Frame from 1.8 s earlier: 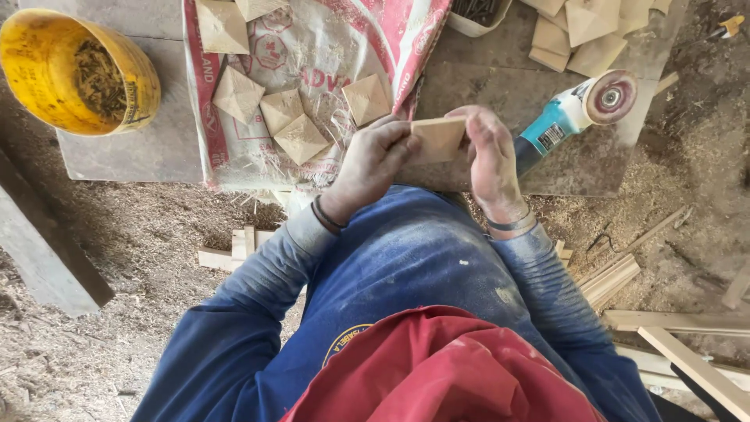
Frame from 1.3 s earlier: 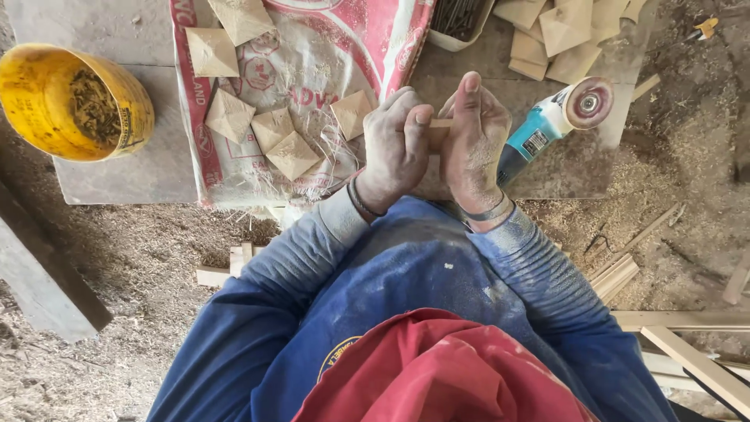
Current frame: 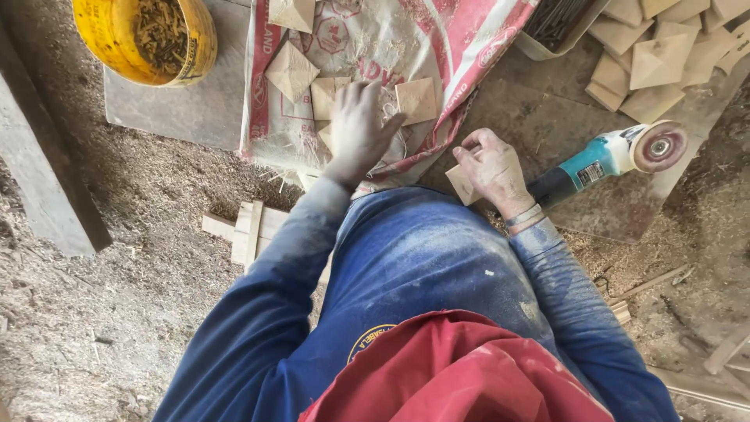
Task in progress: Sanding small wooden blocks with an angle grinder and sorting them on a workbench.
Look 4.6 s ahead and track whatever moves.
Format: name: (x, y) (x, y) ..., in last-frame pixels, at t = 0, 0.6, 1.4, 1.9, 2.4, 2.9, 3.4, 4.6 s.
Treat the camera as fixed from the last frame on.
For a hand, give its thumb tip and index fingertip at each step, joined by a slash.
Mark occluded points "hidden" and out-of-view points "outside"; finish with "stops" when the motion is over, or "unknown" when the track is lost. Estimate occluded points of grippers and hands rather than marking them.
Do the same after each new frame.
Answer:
square faceted wooden block: (465, 183) (468, 158) stops
square faceted wooden block: (416, 101) (474, 115) (489, 129) (498, 134) (505, 138) (512, 142) (497, 137) (497, 137)
square faceted wooden block: (292, 71) (292, 71) (292, 71) (292, 71) (292, 71) (292, 71) (294, 74) (490, 137)
left hand: (402, 118)/(380, 84) (462, 106)/(466, 97) (475, 91)/(470, 111) (521, 80)/(502, 104) (511, 109)/(497, 115) (416, 97)/(415, 96) (300, 83)/(269, 47) (498, 104)/(484, 129)
right hand: (457, 151)/(466, 147) (510, 82)/(477, 110) (515, 95)/(492, 118) (536, 91)/(496, 113) (514, 98)/(499, 103) (548, 113)/(526, 119) (525, 121)/(534, 124) (536, 93)/(508, 123)

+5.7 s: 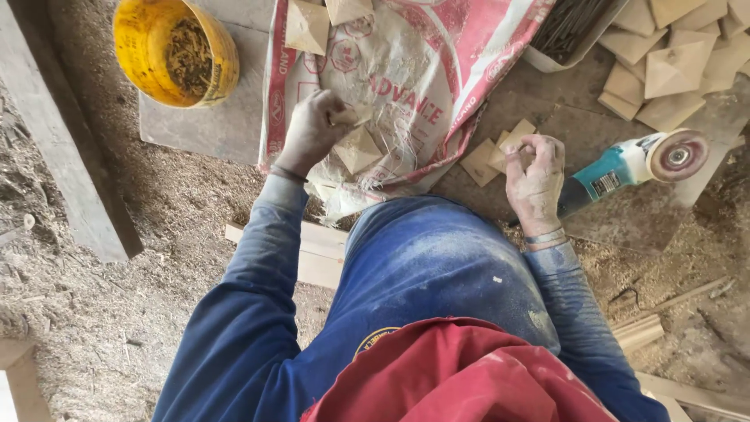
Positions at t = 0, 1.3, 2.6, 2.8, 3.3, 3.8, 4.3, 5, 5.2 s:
square faceted wooden block: (348, 117) (486, 168) (494, 166) (497, 167) (493, 168) (491, 168) (488, 174) (492, 189) (479, 205)
square faceted wooden block: (357, 150) (357, 150) hidden hidden hidden (404, 128) (413, 175) (429, 191) (438, 202)
square faceted wooden block: (307, 27) (307, 27) (311, 21) (323, 25) (372, 29) (425, 105) (463, 126) (479, 147) (482, 162)
square faceted wooden block: (348, 8) (348, 8) (348, 8) (348, 8) (372, 4) (431, 69) (464, 78) stops
left hand: (354, 125)/(340, 113) (477, 141)/(475, 145) (331, 51)/outside (339, 49)/(300, 5) (384, 51)/(359, 11) (400, 124)/(415, 93) (413, 179)/(450, 96) (440, 199)/(468, 119) (449, 213)/(483, 133)
right hand: (510, 152)/(526, 141) (527, 132)/(497, 151) (519, 141)/(512, 147) (521, 142)/(514, 148) (518, 145)/(512, 150) (513, 147)/(507, 150) (508, 151)/(504, 152) (485, 173)/(498, 155) (464, 190)/(479, 173)

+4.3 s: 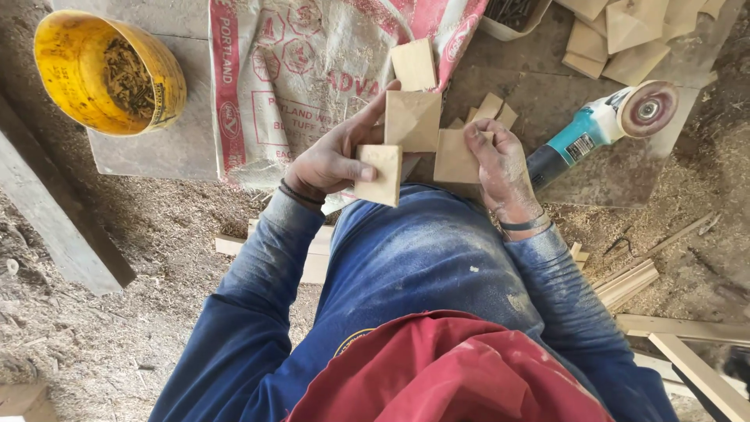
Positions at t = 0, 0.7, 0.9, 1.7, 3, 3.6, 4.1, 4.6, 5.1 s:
teal angle grinder: (592, 129) (592, 129) (592, 129) (592, 129) (592, 129) (592, 129) (592, 129) (590, 131) (610, 150)
square faceted wooden block: (458, 156) (463, 172) (452, 191) (507, 193) (515, 198) (491, 189) (459, 166) (427, 143) (397, 121)
square faceted wooden block: (377, 173) (399, 187) (410, 198) hidden (463, 79) (458, 124) (420, 71) (458, 83) (549, 140)
square faceted wooden block: (412, 121) (434, 138) (440, 153) (530, 154) (539, 162) (502, 152) (441, 109) (384, 67) (384, 67)
left hand: (374, 181)/(402, 85) (407, 195)/(424, 107) (418, 207)/(442, 119) (424, 87)/(422, 33) (442, 95)/(447, 45) (432, 120)/(409, 117) (394, 101)/(401, 73) (419, 97)/(434, 123) (505, 150)/(519, 176)
right hand: (474, 130)/(471, 131) (452, 158)/(463, 136) (434, 178)/(448, 157) (530, 169)/(523, 155) (543, 181)/(541, 158) (508, 162)/(502, 151) (503, 127)/(509, 114) (554, 149)/(571, 160) (584, 191)/(585, 180)

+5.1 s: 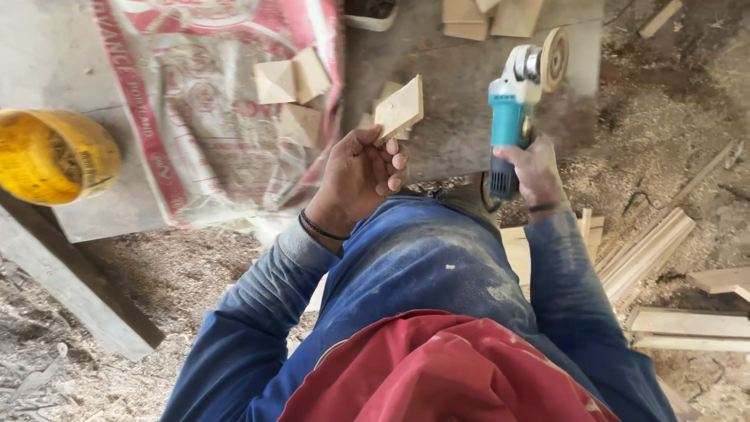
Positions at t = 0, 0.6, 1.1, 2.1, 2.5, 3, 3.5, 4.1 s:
teal angle grinder: (513, 103) outside outside outside outside (733, 146) (694, 145) (629, 153)
square faceted wooden block: (400, 108) (533, 100) (533, 100) (533, 100) (543, 99) (544, 129) (561, 130) (558, 117)
left hand: (376, 129)/(390, 149) (558, 147)/(532, 134) (725, 205)/(694, 161) (734, 215)/(736, 162) (544, 115)/(539, 74) (547, 141)/(534, 127) (558, 144)/(555, 111) (548, 133)/(548, 101)
right hand: (500, 150)/(501, 139) outside/(745, 145) outside outside outside (711, 156)/(718, 129) (669, 169)/(681, 137) (618, 181)/(643, 138)

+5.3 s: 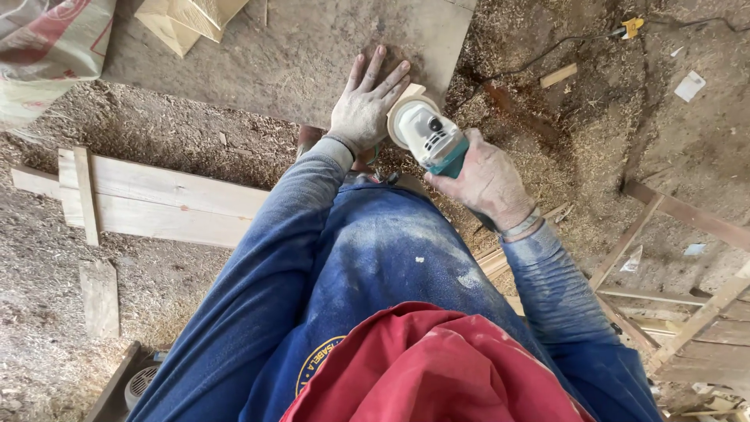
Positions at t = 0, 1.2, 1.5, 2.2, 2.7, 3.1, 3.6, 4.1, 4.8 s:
teal angle grinder: (445, 155) (460, 140) (457, 137) (494, 149) (442, 149) (484, 113) (470, 123) (501, 150) (431, 157)
left hand: (401, 115)/(408, 76) (401, 112)/(408, 76) (400, 112)/(409, 76) (413, 117)/(403, 65) (411, 111)/(418, 63) (416, 97)/(416, 59) (411, 102)/(416, 62) (397, 109)/(404, 95) (396, 113)/(408, 68)
right hand: (428, 179)/(464, 143) (438, 160)/(475, 133) (434, 160)/(473, 129) (468, 165)/(501, 136) (426, 173)/(465, 139) (459, 135)/(503, 107) (449, 149)/(493, 123) (476, 164)/(505, 144) (414, 178)/(450, 148)

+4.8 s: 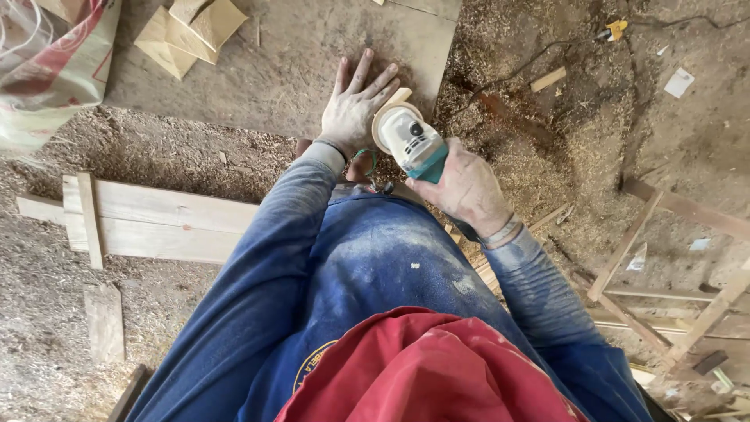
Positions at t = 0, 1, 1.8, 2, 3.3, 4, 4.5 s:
teal angle grinder: (425, 162) (450, 141) (470, 167) (440, 168) (477, 142) (477, 144) (451, 154)
square faceted wooden block: (396, 101) (392, 105) (399, 114) (406, 107) (405, 110) (404, 111) (395, 117)
left hand: (390, 122)/(399, 79) (396, 116)/(400, 79) (404, 127)/(410, 98) (396, 122)/(411, 91) stops
right hand: (410, 183)/(444, 152) (431, 162)/(475, 129) (446, 182)/(480, 159) (422, 188)/(456, 157) (453, 160)/(490, 139) (455, 162)/(497, 141) (431, 180)/(468, 156)

